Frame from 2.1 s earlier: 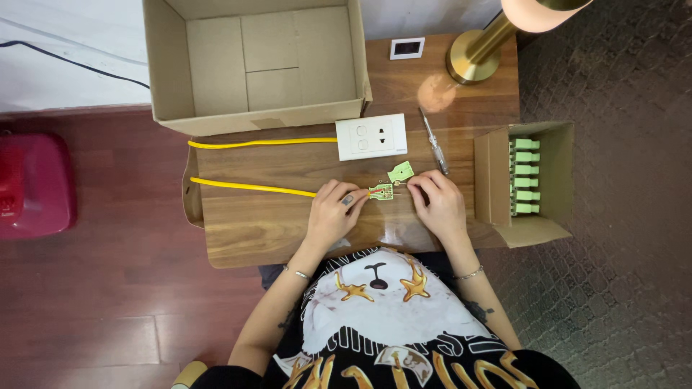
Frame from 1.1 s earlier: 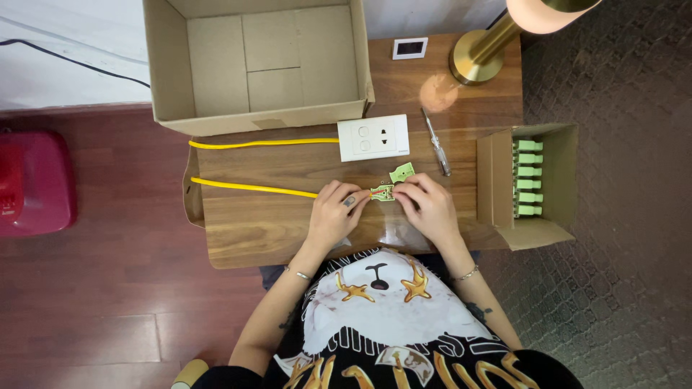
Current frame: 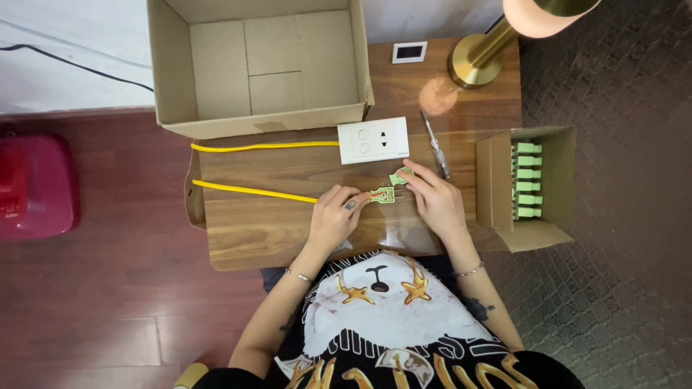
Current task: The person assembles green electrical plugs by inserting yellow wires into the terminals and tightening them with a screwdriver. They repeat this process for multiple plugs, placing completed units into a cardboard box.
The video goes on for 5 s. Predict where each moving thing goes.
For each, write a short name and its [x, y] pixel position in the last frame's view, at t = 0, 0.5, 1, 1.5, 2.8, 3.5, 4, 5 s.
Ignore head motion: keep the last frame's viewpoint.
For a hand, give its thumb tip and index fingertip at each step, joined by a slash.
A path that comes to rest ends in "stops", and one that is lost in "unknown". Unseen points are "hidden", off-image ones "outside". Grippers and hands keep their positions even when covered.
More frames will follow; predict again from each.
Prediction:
green plug cover: [400, 176] [401, 178] [401, 178] [402, 177] [383, 199] stops
left hand: [366, 198]/[368, 197] [366, 198]/[367, 196] [365, 197]/[369, 196] [367, 198]/[368, 197] [374, 201]/[371, 190] [378, 205]/[377, 205] [379, 206]/[378, 208] [379, 187]/[380, 186]
right hand: [407, 185]/[398, 176] [412, 181]/[405, 175] [409, 183]/[407, 169] [407, 187]/[409, 170] [389, 207]/[385, 192] [392, 205]/[391, 199] [391, 207]/[392, 202] [386, 207]/[386, 192]

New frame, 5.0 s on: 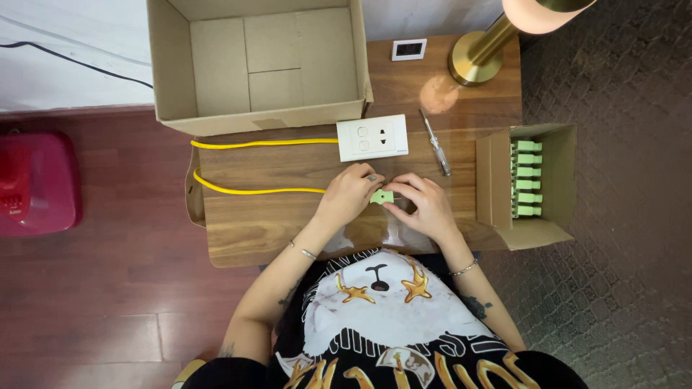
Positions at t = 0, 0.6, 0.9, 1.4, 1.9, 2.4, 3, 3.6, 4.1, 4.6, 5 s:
green plug body with metal prongs: [383, 198] [383, 198] [387, 197] [388, 197] [387, 197] [384, 197] [386, 200] [376, 178] stops
green plug cover: [383, 197] [383, 196] [387, 196] [388, 196] [387, 196] [384, 196] [386, 199] [376, 178] stops
left hand: [378, 185]/[379, 183] [376, 189]/[375, 184] [378, 204]/[380, 198] [381, 203]/[383, 196] [378, 206]/[380, 200] [372, 205]/[379, 201] [375, 205]/[379, 200] [371, 190]/[371, 179] [372, 185]/[370, 176] [376, 188]/[373, 179] [376, 189]/[373, 180]
right hand: [385, 204]/[385, 190] [385, 204]/[385, 188] [386, 205]/[386, 189] [387, 204]/[386, 188] [386, 204]/[385, 189] [386, 204]/[385, 189] [387, 207]/[387, 191] [400, 183]/[396, 170] [391, 184]/[388, 182] [384, 182]/[384, 182] [383, 183]/[385, 183]

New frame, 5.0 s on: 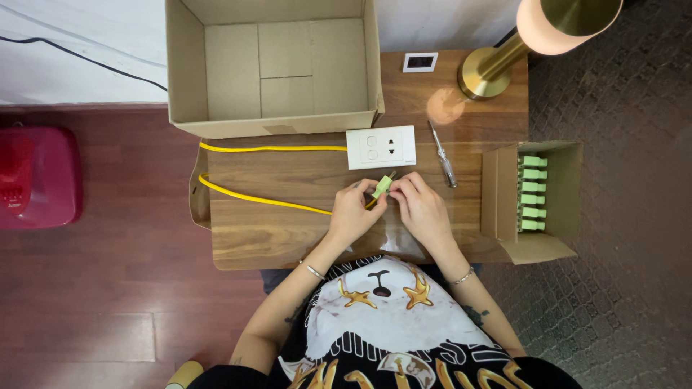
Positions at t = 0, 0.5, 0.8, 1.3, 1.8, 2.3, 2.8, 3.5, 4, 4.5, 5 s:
clear-handled screwdriver: [442, 155] [442, 155] [442, 155] [443, 155] [452, 161] [413, 200] [408, 200] stops
right hand: [391, 192]/[393, 193] [387, 192]/[395, 190] [386, 193]/[396, 190] [438, 171]/[451, 163] [455, 172]/[464, 171] [425, 208]/[426, 204] [418, 213]/[414, 207] [414, 208]/[415, 197] [413, 205]/[418, 189] [416, 206]/[418, 193] [413, 211]/[413, 201]

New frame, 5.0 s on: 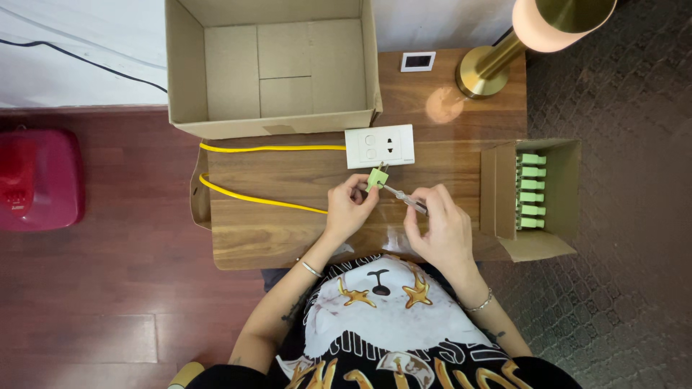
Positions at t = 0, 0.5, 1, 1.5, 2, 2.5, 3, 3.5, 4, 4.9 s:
right hand: [411, 209]/[411, 199] [412, 202]/[415, 190] [413, 206]/[415, 202] [405, 205]/[421, 208] [413, 208]/[416, 203] [408, 202]/[427, 212] [414, 214]/[415, 208] [411, 214]/[409, 210] [409, 207]/[416, 205] [420, 198]/[426, 199]

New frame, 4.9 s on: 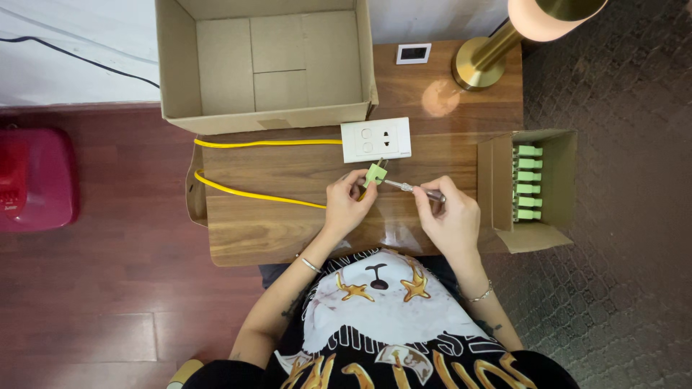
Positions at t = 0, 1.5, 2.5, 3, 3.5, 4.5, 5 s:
green plug body with metal prongs: [375, 174] [381, 176] [396, 136] [393, 137] stops
green plug cover: [375, 174] [381, 176] [396, 138] [393, 138] stops
yellow cable: [257, 197] [260, 194] [264, 162] [266, 158] stops
clear-handled screwdriver: [409, 188] [439, 143] stops
left hand: [371, 186]/[371, 175] [376, 187]/[377, 172] [364, 166]/[353, 155] [370, 156]/[357, 135] [372, 155]/[360, 132] [369, 155]/[363, 133] [363, 141]/[356, 129]
right hand: [417, 190]/[423, 191] [399, 184]/[397, 173] [390, 142]/[396, 131] [383, 143]/[391, 129] stops

